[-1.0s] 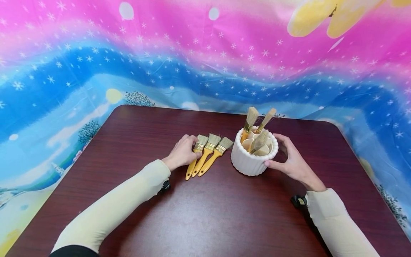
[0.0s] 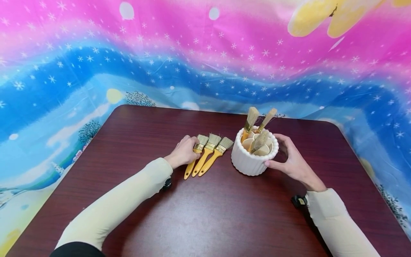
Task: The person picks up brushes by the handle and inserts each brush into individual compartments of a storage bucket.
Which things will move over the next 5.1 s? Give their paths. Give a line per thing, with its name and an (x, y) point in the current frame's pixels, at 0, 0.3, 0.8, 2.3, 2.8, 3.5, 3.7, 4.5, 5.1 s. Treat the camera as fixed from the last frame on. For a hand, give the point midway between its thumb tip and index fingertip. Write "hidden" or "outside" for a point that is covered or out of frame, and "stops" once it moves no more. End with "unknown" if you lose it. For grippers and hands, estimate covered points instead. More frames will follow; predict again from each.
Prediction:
paintbrush with yellow handle: (196, 155) (195, 153) (193, 153) (192, 151) (192, 151) (190, 147) (191, 146) (191, 143) (192, 139)
left hand: (201, 149) (198, 149) (198, 148) (196, 151) (196, 152) (196, 147) (197, 146) (197, 141) (197, 136)

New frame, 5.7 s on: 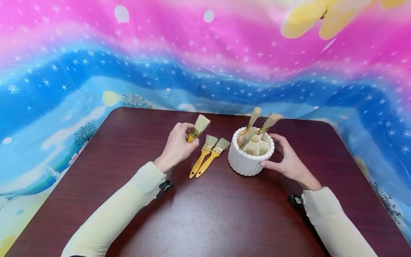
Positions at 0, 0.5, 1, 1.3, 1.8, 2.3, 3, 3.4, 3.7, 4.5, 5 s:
paintbrush with yellow handle: (192, 137) (196, 136) (202, 135) (206, 134) (212, 134) (220, 134) (231, 129) (235, 127) (239, 126) (241, 127) (240, 132)
left hand: (198, 134) (202, 132) (207, 132) (211, 131) (216, 130) (225, 129) (235, 124) (240, 122) (242, 120) (243, 121) (242, 126)

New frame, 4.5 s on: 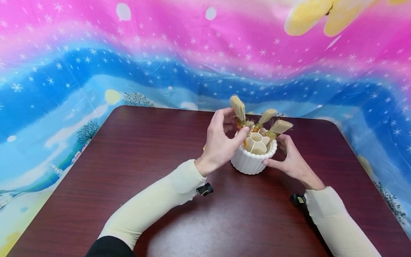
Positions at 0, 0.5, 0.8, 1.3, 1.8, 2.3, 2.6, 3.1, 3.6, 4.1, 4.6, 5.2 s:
paintbrush with yellow handle: (243, 126) (242, 131) (242, 134) (242, 137) (244, 139) (245, 142) (246, 142) (245, 142) stops
left hand: (246, 120) (244, 125) (244, 128) (244, 132) (245, 135) (246, 139) (246, 140) (245, 141) (242, 142) (240, 142) (234, 142) (225, 138)

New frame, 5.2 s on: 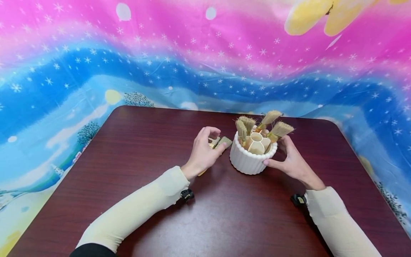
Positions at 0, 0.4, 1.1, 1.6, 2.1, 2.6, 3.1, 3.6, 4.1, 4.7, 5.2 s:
left hand: (225, 138) (220, 137) (214, 137) (212, 138) (212, 143) (212, 145) (212, 148) (212, 149) (207, 148) stops

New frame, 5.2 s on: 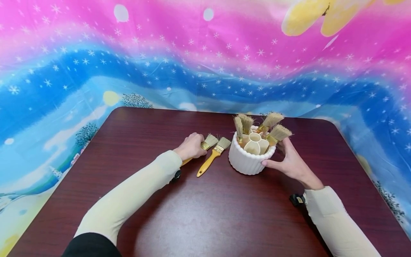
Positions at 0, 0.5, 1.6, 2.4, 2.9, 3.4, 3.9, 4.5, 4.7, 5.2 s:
paintbrush with yellow handle: (201, 149) (201, 148) (198, 146) (198, 143) (201, 142) (205, 142) (206, 142) (209, 142) (209, 141) (213, 142)
left hand: (207, 149) (207, 147) (205, 143) (205, 138) (209, 138) (211, 138) (212, 138) (214, 137) (215, 137) (217, 137)

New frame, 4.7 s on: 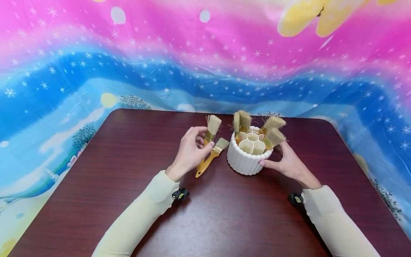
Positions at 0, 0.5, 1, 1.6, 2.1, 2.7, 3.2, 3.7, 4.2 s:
paintbrush with yellow handle: (207, 141) (211, 143) (214, 142) (221, 138) (223, 131) (232, 126) (235, 129) (237, 133) (238, 138)
left hand: (213, 137) (215, 137) (219, 136) (225, 132) (225, 125) (231, 120) (235, 123) (238, 128) (239, 133)

